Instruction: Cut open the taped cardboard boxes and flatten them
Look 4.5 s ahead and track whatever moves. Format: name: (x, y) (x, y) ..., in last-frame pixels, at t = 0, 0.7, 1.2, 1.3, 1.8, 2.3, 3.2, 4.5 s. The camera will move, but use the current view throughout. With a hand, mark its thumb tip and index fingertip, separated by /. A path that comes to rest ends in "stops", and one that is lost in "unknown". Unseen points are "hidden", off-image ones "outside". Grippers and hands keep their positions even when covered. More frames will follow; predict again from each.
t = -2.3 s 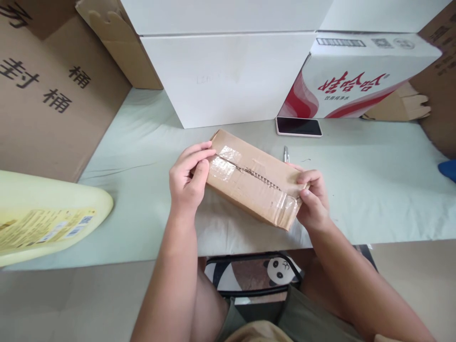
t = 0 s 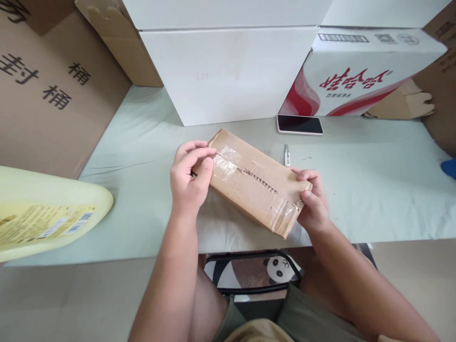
small taped cardboard box: (253, 182) (253, 183) (251, 184) (250, 182) (251, 181) (253, 132) (248, 176) (255, 193)
left hand: (209, 158)/(216, 154) (209, 159)/(213, 144) (202, 156)/(200, 154) (206, 154)/(202, 152) (198, 155)/(208, 151) (186, 151)/(195, 160) (211, 162)/(201, 137) (226, 171)/(217, 149)
right hand: (301, 190)/(298, 183) (303, 190)/(298, 183) (308, 193)/(297, 183) (305, 192)/(297, 182) (310, 187)/(288, 170) (297, 195)/(273, 169) (290, 212)/(276, 200) (289, 173)/(286, 171)

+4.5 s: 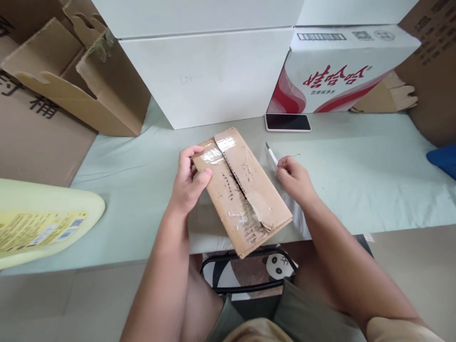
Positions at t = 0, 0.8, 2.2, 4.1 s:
small taped cardboard box: (241, 192) (248, 198) (245, 198) (229, 161)
white utility knife: (274, 158) hidden (274, 200) hidden
left hand: (211, 171)/(203, 151) (224, 174)/(228, 161) (223, 176)/(206, 143) (179, 158)/(165, 139)

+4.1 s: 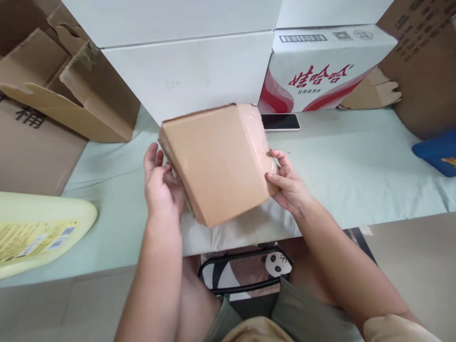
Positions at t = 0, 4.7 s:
small taped cardboard box: (217, 163) (204, 150)
left hand: (168, 163)/(154, 145) (169, 160)/(168, 158)
right hand: (264, 173)/(267, 156) (265, 187)/(261, 191)

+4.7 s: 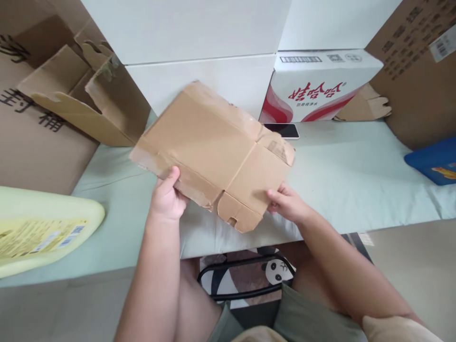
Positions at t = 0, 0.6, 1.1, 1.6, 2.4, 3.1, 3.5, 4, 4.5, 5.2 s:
small taped cardboard box: (214, 154) outside (391, 78) (361, 101) stops
small taped cardboard box: (93, 100) (93, 100) (93, 100) (93, 100) (99, 108) (232, 174) (229, 185) (209, 168) (236, 172) (231, 193)
left hand: (180, 163)/(178, 161) (166, 160)/(170, 163) (188, 163)/(195, 173) (163, 164)/(173, 171) (84, 187)/(107, 193) (149, 172)/(184, 174) (185, 166)/(186, 155) (151, 160)/(152, 160) (192, 167)/(212, 188) (204, 172)/(195, 150)
right hand: (268, 190)/(264, 194) (409, 180)/(422, 191) (379, 119)/(384, 116) (324, 120)/(321, 119) (101, 130)/(94, 126) (258, 182)/(270, 158) (271, 193)/(263, 186) (272, 183)/(256, 166) (274, 200)/(255, 172) (255, 209)/(241, 198)

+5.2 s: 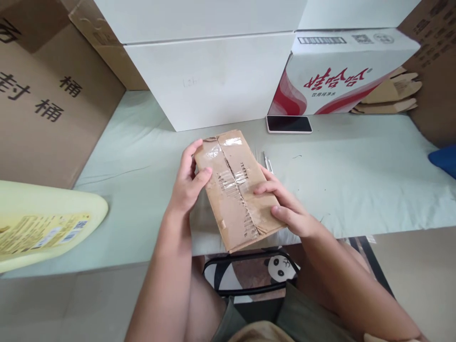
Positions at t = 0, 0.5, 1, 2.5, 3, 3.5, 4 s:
small taped cardboard box: (239, 190) (238, 203) (243, 204) (239, 206) (237, 207) (234, 213) (229, 221)
white utility knife: (268, 163) (268, 163) (282, 148) (270, 193) (270, 206) (265, 224) (287, 167)
left hand: (211, 168)/(201, 144) (212, 178)/(208, 154) (216, 174)/(215, 154) (221, 177)/(220, 157) (218, 178)/(214, 153) unknown
right hand: (268, 210)/(251, 197) (267, 181)/(264, 169) (287, 167)/(283, 153) (256, 196)/(253, 183) (255, 207)/(252, 196) (257, 231)/(242, 221) (273, 177)/(277, 162)

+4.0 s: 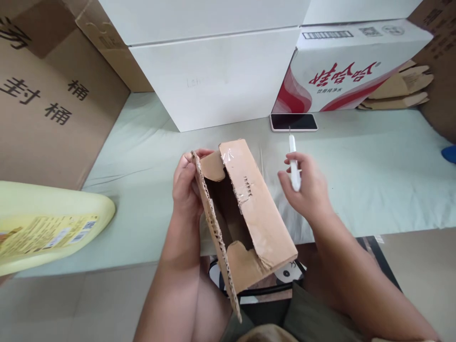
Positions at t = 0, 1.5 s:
small taped cardboard box: (242, 219) (262, 227)
white utility knife: (294, 164) (279, 168)
left hand: (194, 159)/(198, 168) (227, 172)/(221, 175)
right hand: (279, 175)/(283, 160) (263, 185)/(244, 171)

